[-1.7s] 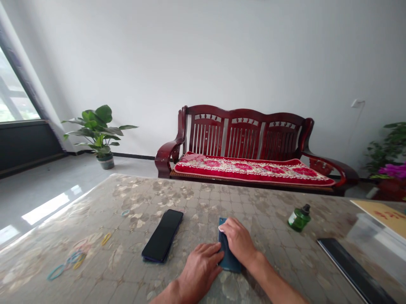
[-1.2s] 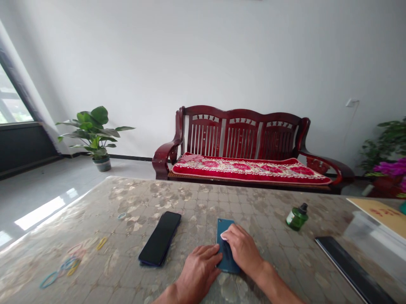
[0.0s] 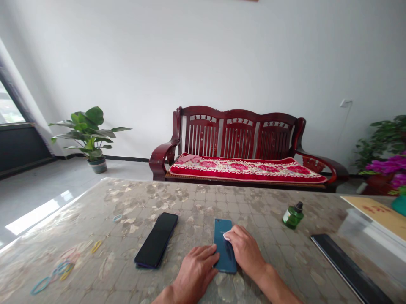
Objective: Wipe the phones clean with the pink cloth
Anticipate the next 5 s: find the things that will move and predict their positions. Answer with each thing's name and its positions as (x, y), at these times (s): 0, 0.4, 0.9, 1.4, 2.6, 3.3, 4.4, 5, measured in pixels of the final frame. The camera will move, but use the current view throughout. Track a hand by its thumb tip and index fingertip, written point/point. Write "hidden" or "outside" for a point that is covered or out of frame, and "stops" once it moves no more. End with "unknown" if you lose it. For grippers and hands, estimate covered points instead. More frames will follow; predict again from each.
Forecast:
small pink cloth: (227, 236) (223, 242) (218, 238) (217, 236) (227, 226) (222, 236) (216, 239) (224, 242)
right hand: (230, 237)/(224, 240) (227, 242)/(220, 246) (223, 239)/(218, 247) (221, 236)/(216, 243) (231, 230)/(224, 231) (225, 237)/(221, 243) (219, 241)/(213, 245) (227, 243)/(220, 246)

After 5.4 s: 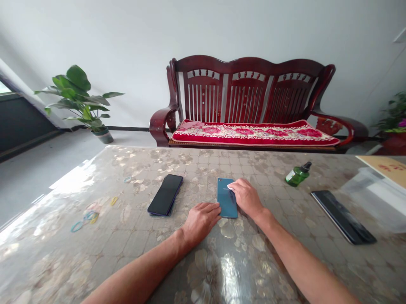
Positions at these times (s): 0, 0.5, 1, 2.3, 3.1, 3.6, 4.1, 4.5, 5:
small pink cloth: (231, 187) (230, 201) (231, 201) (236, 188) (216, 196) (222, 198) (228, 199) (238, 198) (239, 195)
left hand: (222, 216)/(222, 213) (216, 210)/(221, 211) (224, 190)/(237, 190) (211, 208)/(208, 190) (211, 208)/(208, 191) (211, 206)/(209, 190) (211, 206)/(209, 191) (212, 206)/(209, 190) (210, 205)/(205, 192)
right hand: (234, 187)/(228, 189) (232, 203)/(226, 204) (233, 204)/(225, 203) (239, 189)/(233, 190) (219, 198)/(214, 200) (226, 199)/(220, 200) (232, 202)/(225, 203) (242, 200)/(234, 200) (244, 199)/(236, 197)

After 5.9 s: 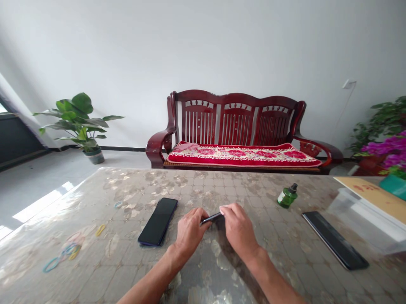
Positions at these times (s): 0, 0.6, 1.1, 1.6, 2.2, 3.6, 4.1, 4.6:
teal blue phone: (216, 217) (218, 213) (217, 212) (214, 215) (211, 215) (220, 229) stops
small pink cloth: (222, 209) (212, 213) (237, 201) (235, 211) (229, 212) (220, 217) (218, 212) (214, 205)
left hand: (206, 222)/(205, 221) (205, 219)/(203, 220) (204, 219)/(203, 218) (202, 215)/(204, 214) (202, 216)/(205, 207) (218, 264)/(221, 238) (216, 255)/(223, 238) (224, 254)/(219, 237)
right hand: (226, 214)/(218, 212) (216, 217)/(208, 216) (241, 203)/(234, 199) (238, 211)/(231, 208) (232, 213)/(226, 212) (223, 219)/(216, 219) (221, 213)/(215, 215) (217, 207)/(212, 209)

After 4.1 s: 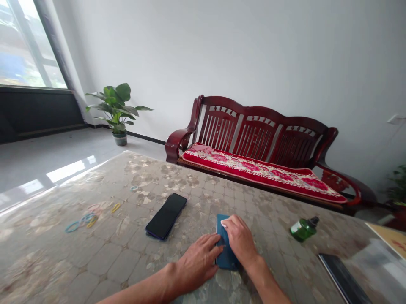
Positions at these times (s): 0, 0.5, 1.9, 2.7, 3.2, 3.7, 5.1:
small pink cloth: (225, 223) (221, 215) (225, 222) (226, 218) (224, 214) (226, 223) (231, 223)
right hand: (228, 225)/(221, 226) (224, 217)/(219, 218) (230, 228)/(223, 229) (230, 220)/(224, 222) (228, 216)/(222, 221) (229, 226)/(225, 228) (235, 220)/(231, 222)

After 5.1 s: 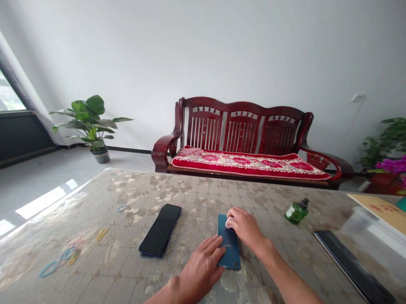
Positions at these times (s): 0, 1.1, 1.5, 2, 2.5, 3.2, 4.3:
right hand: (232, 218)/(229, 221) (237, 236)/(225, 225) (236, 225)/(224, 217) (236, 229)/(224, 220) (235, 233)/(224, 222) (235, 231)/(224, 222) (232, 225)/(221, 215)

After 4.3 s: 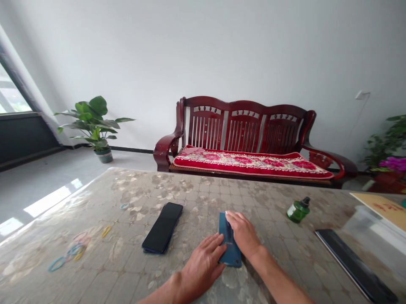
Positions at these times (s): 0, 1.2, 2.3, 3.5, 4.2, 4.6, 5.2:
left hand: (221, 266)/(228, 250) (225, 261)/(227, 262) (228, 260)/(227, 260) (225, 252)/(226, 257) (225, 252)/(226, 256) (224, 250)/(225, 253) (219, 252)/(224, 247)
right hand: (234, 223)/(222, 214) (227, 221)/(217, 217) (234, 220)/(221, 214) (228, 221)/(218, 217) (223, 222)/(221, 216) (233, 226)/(223, 222) (239, 216)/(231, 217)

